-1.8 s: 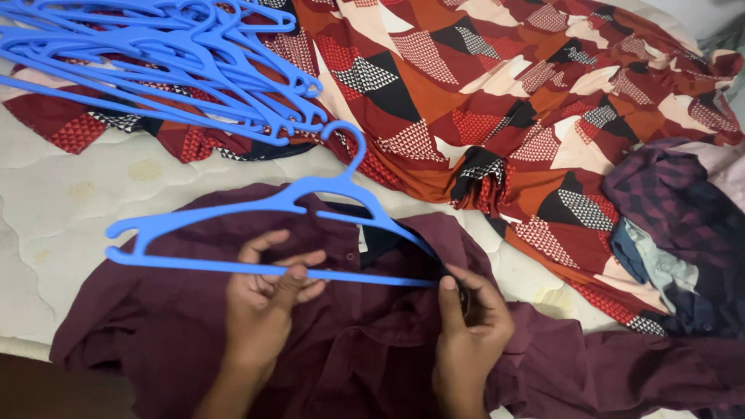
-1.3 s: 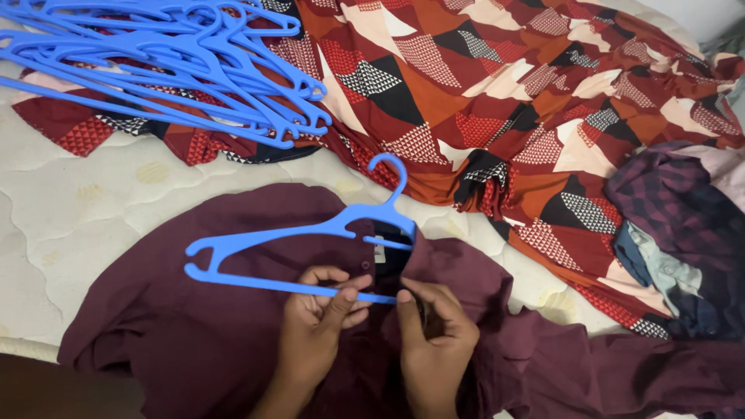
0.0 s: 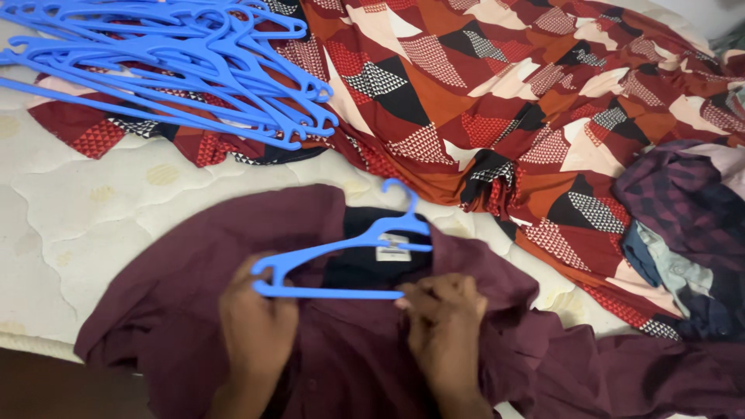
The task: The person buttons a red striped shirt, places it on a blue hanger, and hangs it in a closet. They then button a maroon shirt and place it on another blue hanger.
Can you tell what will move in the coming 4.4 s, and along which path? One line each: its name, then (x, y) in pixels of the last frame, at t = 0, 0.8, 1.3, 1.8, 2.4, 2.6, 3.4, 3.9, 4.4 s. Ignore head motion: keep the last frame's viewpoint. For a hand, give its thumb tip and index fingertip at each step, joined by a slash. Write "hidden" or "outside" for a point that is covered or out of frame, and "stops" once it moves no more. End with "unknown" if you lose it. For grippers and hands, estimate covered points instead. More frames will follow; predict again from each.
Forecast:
blue plastic hanger: (396, 225) (412, 222) (417, 221) (412, 228) (403, 231) stops
maroon button-up shirt: (355, 334) (357, 337) (372, 332) (374, 334) (377, 339) (373, 341) (365, 341) stops
left hand: (283, 277)/(285, 252) (252, 284)/(249, 234) (329, 310)/(331, 277) (351, 298)/(343, 281) (321, 292)/(322, 275) (314, 313)/(311, 309) (333, 292)/(345, 302) (362, 311)/(360, 320) (360, 323)/(351, 318)
right hand: (400, 302)/(399, 290) (414, 296)/(415, 281) (416, 298)/(414, 282) (415, 301)/(410, 283) (444, 281)/(452, 281) (414, 303)/(417, 336) (384, 314)/(380, 294) (386, 308)/(384, 307) (401, 309)/(397, 303)

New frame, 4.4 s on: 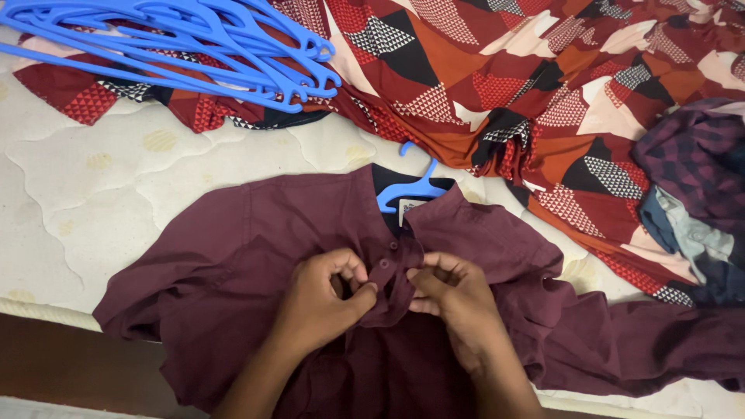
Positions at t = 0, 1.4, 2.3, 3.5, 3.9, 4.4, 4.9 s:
left hand: (371, 288)/(362, 283) (380, 270)/(367, 275) (379, 274)/(377, 276) (381, 276)/(378, 275) (376, 272)/(381, 274) (381, 278)/(379, 279) (382, 277)/(379, 276)
right hand: (414, 272)/(409, 266) (395, 283)/(399, 273) (406, 277)/(404, 265) (399, 281)/(390, 271) (397, 289)/(393, 274) (395, 288)/(396, 274) (397, 282)/(399, 272)

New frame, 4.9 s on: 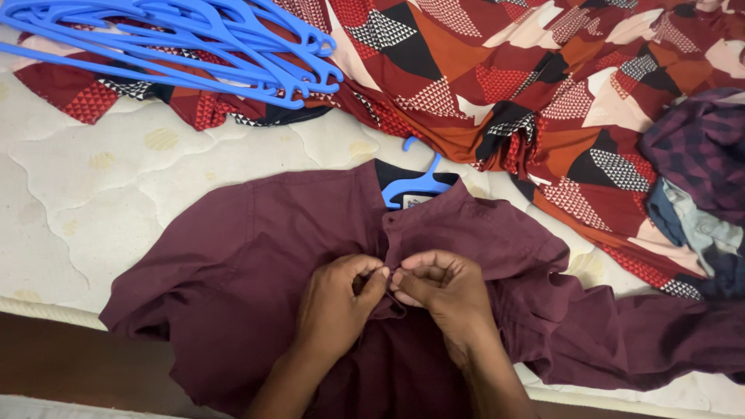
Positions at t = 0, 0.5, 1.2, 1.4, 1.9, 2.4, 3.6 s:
left hand: (384, 272)/(382, 271) (397, 286)/(389, 283) (391, 273)/(382, 248) (392, 273)/(378, 248) (384, 272)/(398, 245) (381, 263)/(382, 260) (385, 262)/(385, 260)
right hand: (400, 277)/(401, 267) (407, 263)/(413, 249) (432, 254)/(428, 250) (440, 257)/(436, 255) (424, 262)/(427, 253) (421, 267)/(419, 251) (397, 269)/(416, 231)

